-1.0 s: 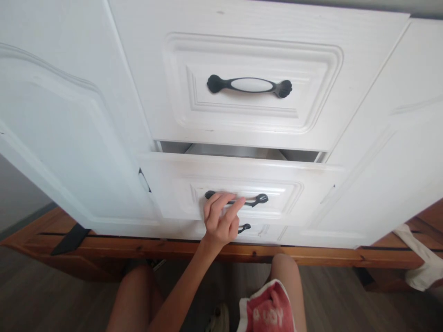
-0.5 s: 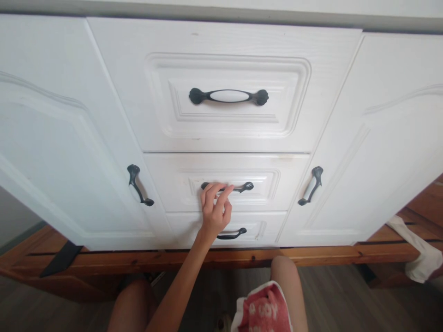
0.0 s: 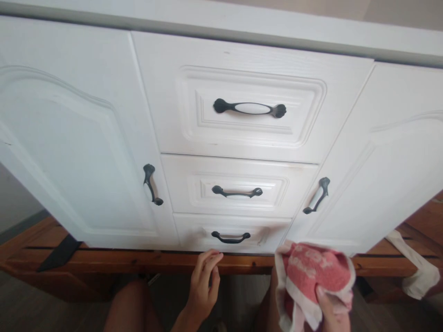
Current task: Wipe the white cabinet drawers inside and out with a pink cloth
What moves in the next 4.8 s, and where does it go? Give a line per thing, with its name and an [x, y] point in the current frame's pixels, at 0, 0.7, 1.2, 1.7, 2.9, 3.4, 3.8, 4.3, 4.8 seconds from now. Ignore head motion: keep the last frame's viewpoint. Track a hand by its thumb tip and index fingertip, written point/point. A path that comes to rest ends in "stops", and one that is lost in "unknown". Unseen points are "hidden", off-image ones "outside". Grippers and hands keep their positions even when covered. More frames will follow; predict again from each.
pink patterned cloth: [315, 279] [233, 168] [219, 211] [279, 186] hidden hidden hidden [207, 229] [198, 218]
white drawer with black handle: [230, 233] [230, 233] [230, 233] [230, 233] [229, 236] [230, 258] [218, 271] [228, 293] [228, 308]
right hand: [315, 277]/[321, 259] [213, 177]/[215, 162] [211, 223]/[206, 217] [265, 197]/[281, 178] unknown

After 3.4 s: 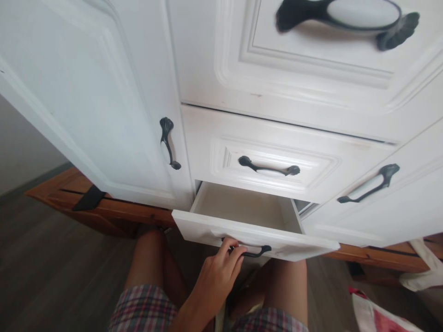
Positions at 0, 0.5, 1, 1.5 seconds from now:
pink patterned cloth: hidden hidden [223, 199] [213, 187]
white drawer with black handle: [249, 232] [238, 242] [246, 263] [244, 274]
left hand: [239, 255]/[247, 251] [243, 274]/[248, 269] [244, 309]/[248, 300] outside/[250, 324]

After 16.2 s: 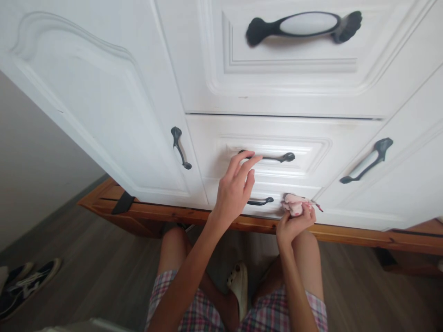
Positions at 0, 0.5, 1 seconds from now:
left hand: [252, 172]/[262, 160] [256, 164]/[264, 158] [255, 165]/[262, 158]

